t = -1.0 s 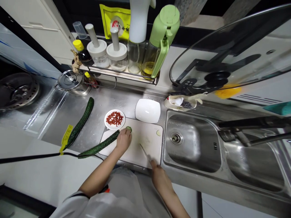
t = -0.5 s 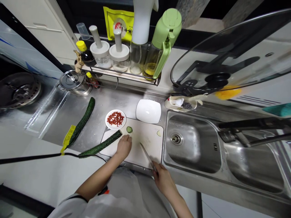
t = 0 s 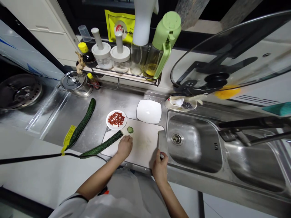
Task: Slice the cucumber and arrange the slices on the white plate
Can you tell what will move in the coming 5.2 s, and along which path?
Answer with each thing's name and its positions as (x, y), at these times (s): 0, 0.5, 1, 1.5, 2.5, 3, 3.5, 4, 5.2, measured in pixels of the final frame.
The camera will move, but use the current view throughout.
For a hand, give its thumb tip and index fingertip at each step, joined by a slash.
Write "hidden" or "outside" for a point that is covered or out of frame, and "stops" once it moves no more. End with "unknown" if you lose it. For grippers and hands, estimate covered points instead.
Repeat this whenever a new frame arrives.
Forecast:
black-handled kitchen knife: (162, 148) (159, 148) (161, 145) (159, 160) stops
white square plate: (149, 111) (149, 111) (149, 111) (149, 111) (149, 131) (148, 137) stops
left hand: (131, 142)/(132, 140) (131, 143)/(133, 140) (135, 138)/(136, 134) (140, 118)/(137, 116) (138, 140)/(136, 137) (136, 145)/(135, 142) (132, 141)/(131, 136) (127, 131)/(128, 131) (143, 139)/(144, 138)
right hand: (157, 159)/(158, 149) (156, 156)/(157, 146) (156, 153)/(158, 145) (161, 122)/(159, 121) (160, 144)/(160, 142) (156, 149)/(160, 146) (154, 149)/(160, 147) (155, 149)/(160, 147) (147, 139)/(144, 138)

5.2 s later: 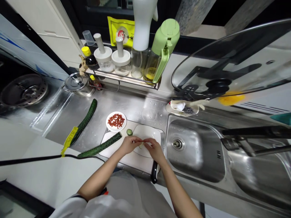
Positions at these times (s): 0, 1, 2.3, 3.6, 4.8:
thin cucumber half slice: (141, 144) (144, 138) (147, 128) stops
thin cucumber half slice: hidden (145, 146) (148, 135) stops
left hand: (141, 142)/(142, 141) (144, 139)/(144, 138) (146, 130)/(147, 129) (127, 133)/(128, 129) (127, 133)/(128, 133)
right hand: (145, 142)/(143, 141) (146, 144)/(145, 146) (149, 140)/(148, 136) (147, 145)/(146, 139) (145, 146)/(142, 141)

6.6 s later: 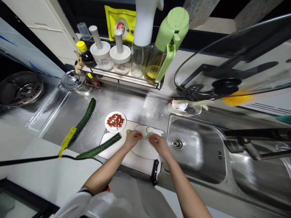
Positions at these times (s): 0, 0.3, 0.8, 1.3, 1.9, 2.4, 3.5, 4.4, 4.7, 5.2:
thin cucumber half slice: hidden hidden hidden hidden hidden hidden (138, 137) (147, 147) (149, 144) (152, 144)
thin cucumber half slice: hidden hidden hidden hidden hidden hidden hidden hidden (152, 148) (156, 143)
left hand: (142, 137)/(142, 135) (144, 132)/(144, 132) (144, 132)/(145, 131) (144, 133)/(145, 130) (140, 133)/(141, 132) (126, 133)/(126, 131) (136, 137)/(136, 137) (149, 143)/(148, 146) (148, 144)/(147, 142) (149, 143)/(150, 143)
right hand: (150, 139)/(149, 139) (153, 133)/(152, 134) (152, 132)/(152, 132) (151, 132)/(151, 132) (151, 134)/(150, 133) (152, 140)/(150, 138) (147, 144)/(144, 139) (149, 150)/(149, 150) (153, 149)/(153, 150) (160, 145)/(159, 145)

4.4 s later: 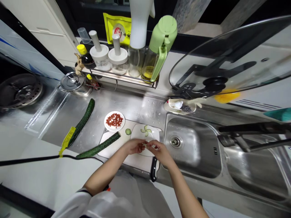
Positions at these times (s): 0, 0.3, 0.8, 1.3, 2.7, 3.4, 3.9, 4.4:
thin cucumber half slice: (145, 144) (147, 141) stops
thin cucumber half slice: hidden (150, 144) (154, 141) stops
left hand: (147, 140)/(146, 144) (146, 141)/(146, 139) (148, 141)/(149, 141) (149, 141)/(149, 142) (148, 141)/(148, 143) (125, 133)/(127, 130) stops
right hand: (148, 146)/(147, 146) (151, 145)/(151, 147) (158, 142)/(157, 143) (158, 141)/(158, 142) (157, 149)/(155, 144) (155, 149)/(154, 144) stops

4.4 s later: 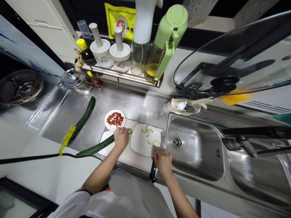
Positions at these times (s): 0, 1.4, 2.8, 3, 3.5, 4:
thin cucumber half slice: hidden (138, 141) (152, 142) (154, 141) stops
left hand: (127, 132)/(128, 131) (137, 139)/(136, 138) (151, 142)/(150, 141) (152, 141)/(152, 140) (153, 138)/(153, 140) (153, 138)/(153, 138)
right hand: (155, 151)/(154, 146) (147, 146)/(145, 141) (154, 149)/(152, 148) (156, 149)/(155, 148) (156, 146)/(154, 145) (155, 146)/(154, 145)

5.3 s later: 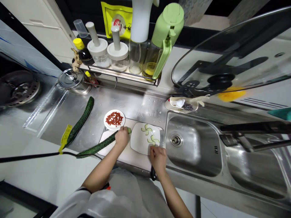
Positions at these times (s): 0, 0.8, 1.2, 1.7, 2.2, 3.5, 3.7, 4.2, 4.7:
thin cucumber half slice: hidden (135, 136) (140, 145) (141, 148) (142, 144) stops
left hand: (127, 132)/(127, 129) (133, 137)/(134, 135) (140, 145)/(141, 144) (144, 144)/(143, 149) (143, 144)/(142, 141) (143, 143)/(142, 144) (142, 143)/(142, 143) (142, 143)/(142, 142) (130, 133)/(131, 131)
right hand: (153, 149)/(150, 148) (146, 147)/(144, 145) (143, 145)/(142, 146) (143, 151)/(142, 152) (146, 149)/(145, 148) (143, 155)/(140, 150) stops

